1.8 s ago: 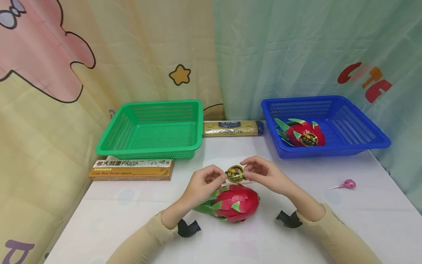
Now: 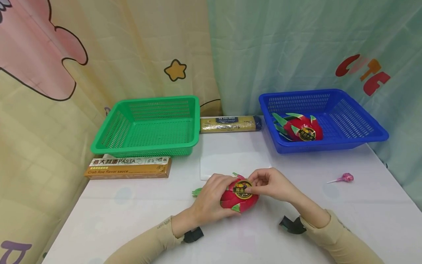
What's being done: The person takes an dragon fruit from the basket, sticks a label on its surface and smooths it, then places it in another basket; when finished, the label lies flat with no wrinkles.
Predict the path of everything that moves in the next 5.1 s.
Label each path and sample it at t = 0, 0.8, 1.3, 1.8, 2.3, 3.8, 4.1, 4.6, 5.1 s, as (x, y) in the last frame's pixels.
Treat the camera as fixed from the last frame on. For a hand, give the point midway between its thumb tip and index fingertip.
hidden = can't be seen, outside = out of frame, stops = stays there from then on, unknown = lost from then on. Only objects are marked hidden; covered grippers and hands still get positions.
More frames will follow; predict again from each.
left hand: (239, 198) (240, 200) (235, 188) (235, 190) (230, 184) (235, 188) (234, 187) (235, 190) (236, 191)
right hand: (246, 190) (238, 187) (234, 190) (233, 190) (236, 188) (236, 183) (235, 181) (232, 185) (233, 185)

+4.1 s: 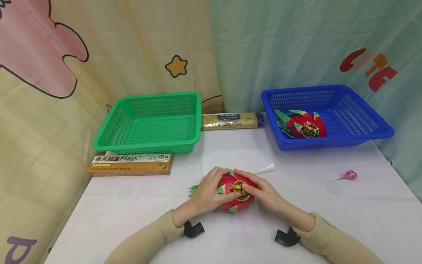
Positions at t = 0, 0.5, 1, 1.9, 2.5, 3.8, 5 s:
right hand: (237, 179) (233, 183) (235, 182) (241, 185) (237, 186) (236, 189) (241, 186)

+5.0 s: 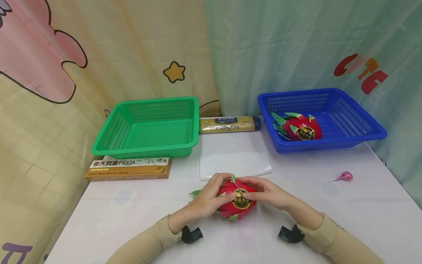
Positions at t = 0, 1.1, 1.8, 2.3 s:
red dragon fruit with green tips: (233, 199) (298, 156) (345, 112) (336, 119)
round black and gold label: (242, 199) (317, 155) (353, 115) (339, 120)
left hand: (234, 186) (257, 148) (276, 140) (276, 141)
right hand: (238, 189) (310, 152) (357, 107) (344, 114)

